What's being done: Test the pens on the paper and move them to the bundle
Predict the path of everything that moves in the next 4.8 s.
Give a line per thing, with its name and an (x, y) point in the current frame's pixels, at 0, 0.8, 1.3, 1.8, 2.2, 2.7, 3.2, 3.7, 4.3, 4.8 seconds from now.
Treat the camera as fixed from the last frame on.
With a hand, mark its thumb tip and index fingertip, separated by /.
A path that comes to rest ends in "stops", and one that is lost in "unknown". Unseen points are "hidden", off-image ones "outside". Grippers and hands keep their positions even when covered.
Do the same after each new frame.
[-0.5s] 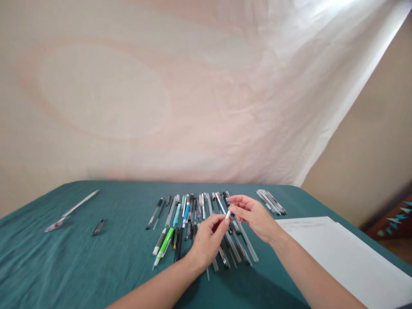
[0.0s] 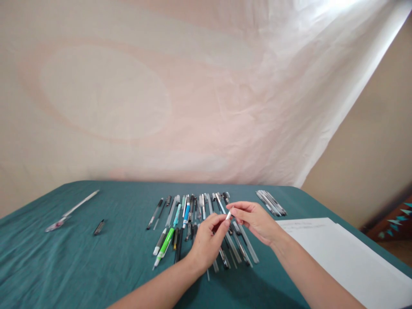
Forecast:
white pen: (227, 218) (226, 216) (225, 215) (225, 214) (225, 215) (226, 216) (222, 214) (228, 233) (307, 214) (319, 230)
left hand: (229, 222)/(235, 219) (227, 220)/(232, 215) (227, 219)/(233, 215) (227, 219)/(233, 215) (228, 219)/(233, 217) (228, 220)/(233, 219) (225, 215)/(228, 213) (227, 218)/(230, 217) (245, 258)/(247, 253) (251, 270)/(256, 253)
right hand: (232, 211)/(227, 209) (231, 210)/(225, 209) (233, 206)/(224, 208) (232, 208)/(225, 209) (232, 209)/(224, 208) (231, 209)/(223, 209) (232, 209)/(226, 202) (232, 216)/(224, 208) (289, 217)/(286, 218) (300, 225)/(299, 226)

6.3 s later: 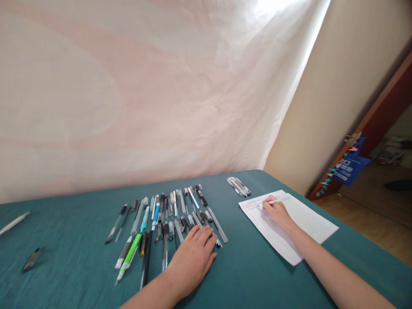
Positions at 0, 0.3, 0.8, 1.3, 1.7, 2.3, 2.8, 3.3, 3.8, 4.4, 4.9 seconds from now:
white pen: (274, 202) (274, 202) (275, 202) (275, 202) (277, 201) (210, 187) (204, 188) (213, 214) (222, 216) (216, 215) (216, 219)
clear pen cap: (200, 187) (200, 187) (200, 187) (200, 187) (200, 187) (200, 187) (199, 199) (198, 216) (194, 218) (189, 216) (193, 221)
right hand: (265, 203)/(265, 207) (265, 203)/(266, 208) (266, 204)/(266, 208) (266, 204)/(266, 208) (265, 198)/(265, 203) (204, 188)/(205, 186) (201, 185)/(202, 185) (199, 219)/(198, 210) (209, 206)/(201, 207) (216, 202)/(203, 214) (211, 209)/(204, 220)

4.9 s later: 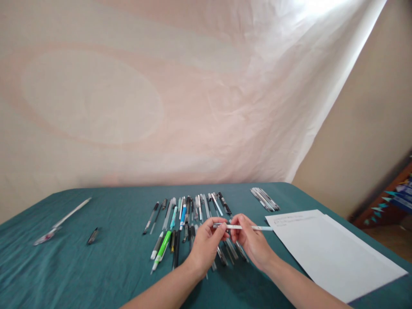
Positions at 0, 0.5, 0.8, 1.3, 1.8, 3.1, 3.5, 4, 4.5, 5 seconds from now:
white pen: (247, 227) (246, 231) (245, 231) (236, 219) (234, 221) (259, 201) stops
black pen: (225, 203) (225, 203) (225, 203) (225, 203) (225, 203) (225, 203) (225, 203) (225, 203) (224, 200) (238, 206)
left hand: (227, 224)/(228, 223) (230, 230)/(231, 233) (230, 231)/(231, 234) (224, 223)/(224, 225) (222, 223)/(221, 223) (231, 257)/(246, 253) (231, 255)/(246, 255) (233, 258)/(245, 255) (231, 259)/(244, 255) (232, 255)/(243, 251)
right hand: (242, 217)/(233, 227) (239, 221)/(233, 231) (240, 222)/(233, 232) (243, 212)/(240, 220) (250, 221)/(248, 223) (267, 209)/(269, 211) (268, 209)/(270, 211) (236, 208)/(237, 205) (226, 202)/(227, 196) (239, 208)/(238, 207)

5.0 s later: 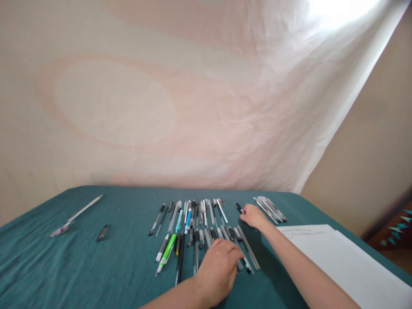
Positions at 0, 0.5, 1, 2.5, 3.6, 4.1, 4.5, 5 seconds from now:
black pen: (244, 214) (239, 220) (230, 229) (228, 227) (222, 245) (221, 245) (222, 247) (225, 247)
small silver pen tip: hidden hidden hidden hidden hidden (223, 203) (237, 212) (248, 223)
left hand: (238, 263)/(249, 260) (227, 227)/(228, 225) (220, 216)/(218, 221) (209, 204)/(210, 205) (220, 218)/(220, 223) (221, 220)/(222, 224) (223, 221)/(223, 226) (225, 225)/(227, 230)
right hand: (244, 216)/(244, 214) (236, 221)/(233, 219) (226, 230)/(224, 227) (228, 234)/(223, 230) (226, 201)/(222, 197) (225, 203)/(223, 204) (239, 213)/(237, 215) (257, 227)/(248, 223)

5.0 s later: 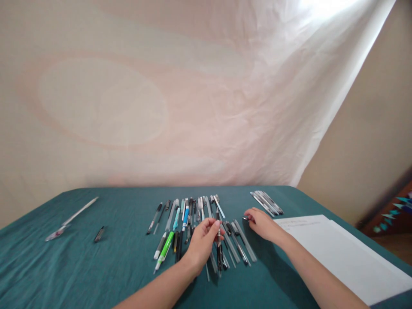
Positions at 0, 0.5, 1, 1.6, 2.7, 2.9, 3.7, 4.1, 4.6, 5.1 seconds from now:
black pen: (219, 243) (219, 245) (223, 248) (227, 248) (227, 248) (227, 247) (226, 247) (225, 241) stops
small silver pen tip: (245, 218) (244, 218) (238, 211) (238, 217) (242, 216) (242, 217) (235, 220) (234, 223) (236, 225) (240, 232)
left hand: (220, 221)/(222, 226) (223, 224)/(225, 230) (230, 232)/(231, 234) (234, 238)/(235, 240) (233, 237)/(234, 239) (232, 237)/(234, 238) (233, 237)/(235, 239) (231, 236)/(235, 235) (231, 237)/(233, 237) (231, 240)/(235, 237)
right hand: (253, 221)/(244, 218) (254, 222)/(248, 220) (241, 209)/(237, 209) (242, 215)/(238, 215) (247, 218)/(242, 219) (245, 218)/(242, 222) (237, 221)/(233, 219) (236, 223)/(232, 223) (238, 226)/(238, 229) (236, 222)/(247, 239)

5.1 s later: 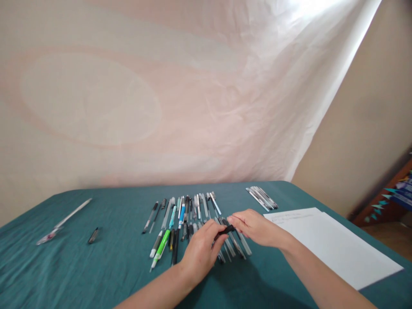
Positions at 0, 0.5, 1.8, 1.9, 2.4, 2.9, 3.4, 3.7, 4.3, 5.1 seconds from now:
black pen: (218, 235) (214, 232) (211, 244) (211, 245) (213, 245) (213, 230) stops
left hand: (225, 236)/(229, 233) (224, 230)/(228, 232) (227, 230)/(226, 243) (227, 230)/(228, 243) (229, 232)/(228, 245) (227, 231)/(227, 237) (229, 232)/(228, 239) (228, 232)/(227, 239) (225, 233)/(227, 235) (224, 233)/(225, 233)
right hand: (230, 218)/(241, 234) (235, 222)/(235, 224) (235, 227)/(233, 228) (236, 228)/(233, 228) (233, 224)/(238, 235) (236, 225)/(233, 222) (232, 218)/(238, 232) (232, 225)/(234, 227) (232, 221)/(233, 231) (230, 220)/(235, 232)

